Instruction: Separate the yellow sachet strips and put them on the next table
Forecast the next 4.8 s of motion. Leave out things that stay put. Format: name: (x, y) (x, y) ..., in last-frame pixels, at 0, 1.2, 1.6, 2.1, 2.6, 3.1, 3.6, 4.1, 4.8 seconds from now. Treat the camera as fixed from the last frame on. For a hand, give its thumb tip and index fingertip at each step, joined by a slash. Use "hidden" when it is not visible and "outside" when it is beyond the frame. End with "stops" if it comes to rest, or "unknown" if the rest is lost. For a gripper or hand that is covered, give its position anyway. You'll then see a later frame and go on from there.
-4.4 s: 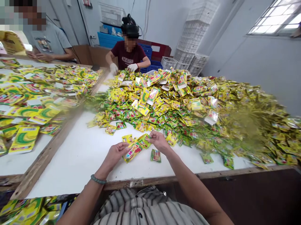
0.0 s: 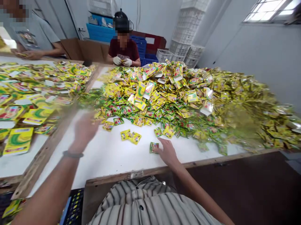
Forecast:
small green sachet: (154, 148) (148, 150) (149, 144) (154, 146) (160, 131) (154, 129) (159, 127) (150, 133) (154, 132)
small yellow sachet: (135, 137) (142, 148) (140, 147) (148, 149) (153, 130) (150, 130) (152, 127) (144, 135) (149, 135)
yellow printed pack with white flap: (140, 91) (140, 91) (140, 91) (140, 91) (140, 91) (137, 81) (138, 123) (136, 140) (139, 143)
left hand: (108, 121)/(105, 117) (141, 147)/(140, 138) (142, 142)/(142, 145) (150, 147)/(147, 144) (143, 135)/(139, 135) (146, 91)/(140, 78) (140, 121)/(141, 117) (137, 142)/(131, 138) (140, 142)/(138, 139)
right hand: (156, 147)/(156, 139) (143, 149)/(144, 143) (147, 142)/(149, 144) (150, 145)/(151, 146) (158, 130)/(159, 128) (151, 128)/(150, 128) (156, 124)/(156, 124) (146, 134)/(146, 130) (151, 133)/(149, 129)

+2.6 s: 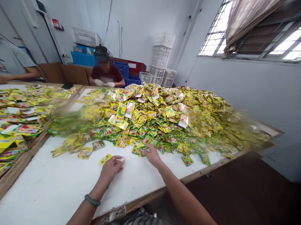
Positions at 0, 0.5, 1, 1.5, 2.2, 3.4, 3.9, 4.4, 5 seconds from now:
small green sachet: (145, 149) (138, 149) (142, 146) (133, 154) (137, 153) hidden hidden hidden hidden
small yellow sachet: (137, 151) (133, 151) (135, 148) (127, 158) (131, 157) hidden hidden hidden hidden
small yellow sachet: (105, 159) (105, 159) (105, 159) (105, 159) (105, 159) (105, 159) (105, 159) (105, 159) (113, 163)
yellow printed pack with white flap: (121, 111) (117, 103) (121, 145) (120, 164) (122, 168) (112, 177) (94, 189) hidden hidden
left hand: (125, 158)/(122, 158) (126, 111)/(120, 100) (121, 143)/(122, 138) (119, 167)/(113, 163) (122, 167)/(121, 163) (112, 173)/(113, 167) (92, 179)/(95, 177) (99, 161)/(97, 160) (127, 165)/(125, 163)
right hand: (142, 149)/(143, 147) (135, 149)/(134, 148) (138, 144)/(139, 143) (129, 156)/(130, 151) (133, 154)/(133, 150) (118, 164)/(118, 169) (108, 170)/(109, 168) (126, 161)/(133, 157) (136, 157)/(138, 157)

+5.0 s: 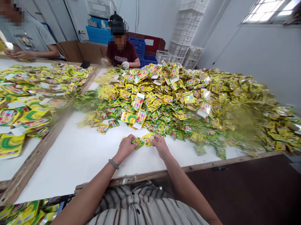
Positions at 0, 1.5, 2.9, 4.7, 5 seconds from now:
yellow printed pack with white flap: (140, 119) (133, 139) (130, 146) hidden hidden
small yellow and green sachet pair: hidden hidden hidden (137, 129) (157, 118)
left hand: (139, 144)/(137, 142) (129, 146)/(133, 135) (129, 147)/(129, 141) (110, 130)/(109, 132) (133, 138)/(132, 142)
right hand: (147, 138)/(149, 139) (140, 139)/(137, 137) (137, 136)/(136, 134) (136, 133)/(136, 128) (152, 117)/(154, 118)

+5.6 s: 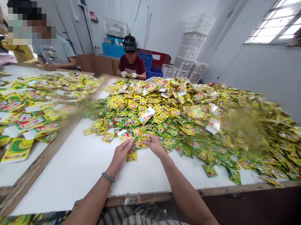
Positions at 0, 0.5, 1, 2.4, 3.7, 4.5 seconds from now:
yellow printed pack with white flap: (125, 136) (125, 136) (129, 139) (136, 158) hidden hidden
yellow printed pack with white flap: (147, 116) (147, 116) (147, 116) (147, 116) (151, 132) (126, 147)
small yellow and green sachet pair: (142, 142) (141, 145) (149, 140) hidden hidden hidden
left hand: (134, 144)/(133, 142) (126, 141)/(124, 143) (131, 140)/(125, 139) (139, 149)/(136, 148) unknown
right hand: (143, 139)/(143, 138) (141, 143)/(143, 139) (148, 138)/(148, 135) (140, 148)/(141, 145) (160, 136)/(155, 131) (153, 146)/(152, 142)

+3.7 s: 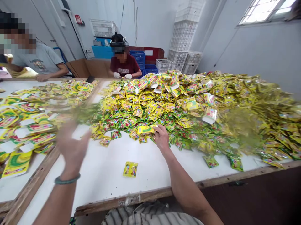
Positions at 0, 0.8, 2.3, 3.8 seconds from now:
yellow printed pack with white flap: (147, 129) (121, 148) (122, 154) (121, 161)
right hand: (157, 133)/(151, 128) (150, 144)/(150, 140) (142, 151)/(146, 143) (134, 151)/(138, 153)

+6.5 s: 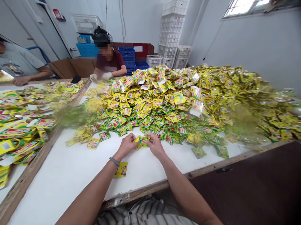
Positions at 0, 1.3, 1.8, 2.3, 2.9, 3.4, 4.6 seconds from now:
small yellow and green sachet pair: (142, 142) (143, 139) (143, 141) (141, 144) (137, 148) (140, 144) hidden
yellow printed pack with white flap: hidden hidden hidden (110, 105) (123, 147) (124, 158) (120, 166)
left hand: (138, 142)/(136, 140) (114, 103)/(104, 96) (113, 96)/(108, 94) (112, 107)/(107, 97) (120, 147)/(114, 135) (124, 157)/(126, 155) (122, 159)/(126, 152)

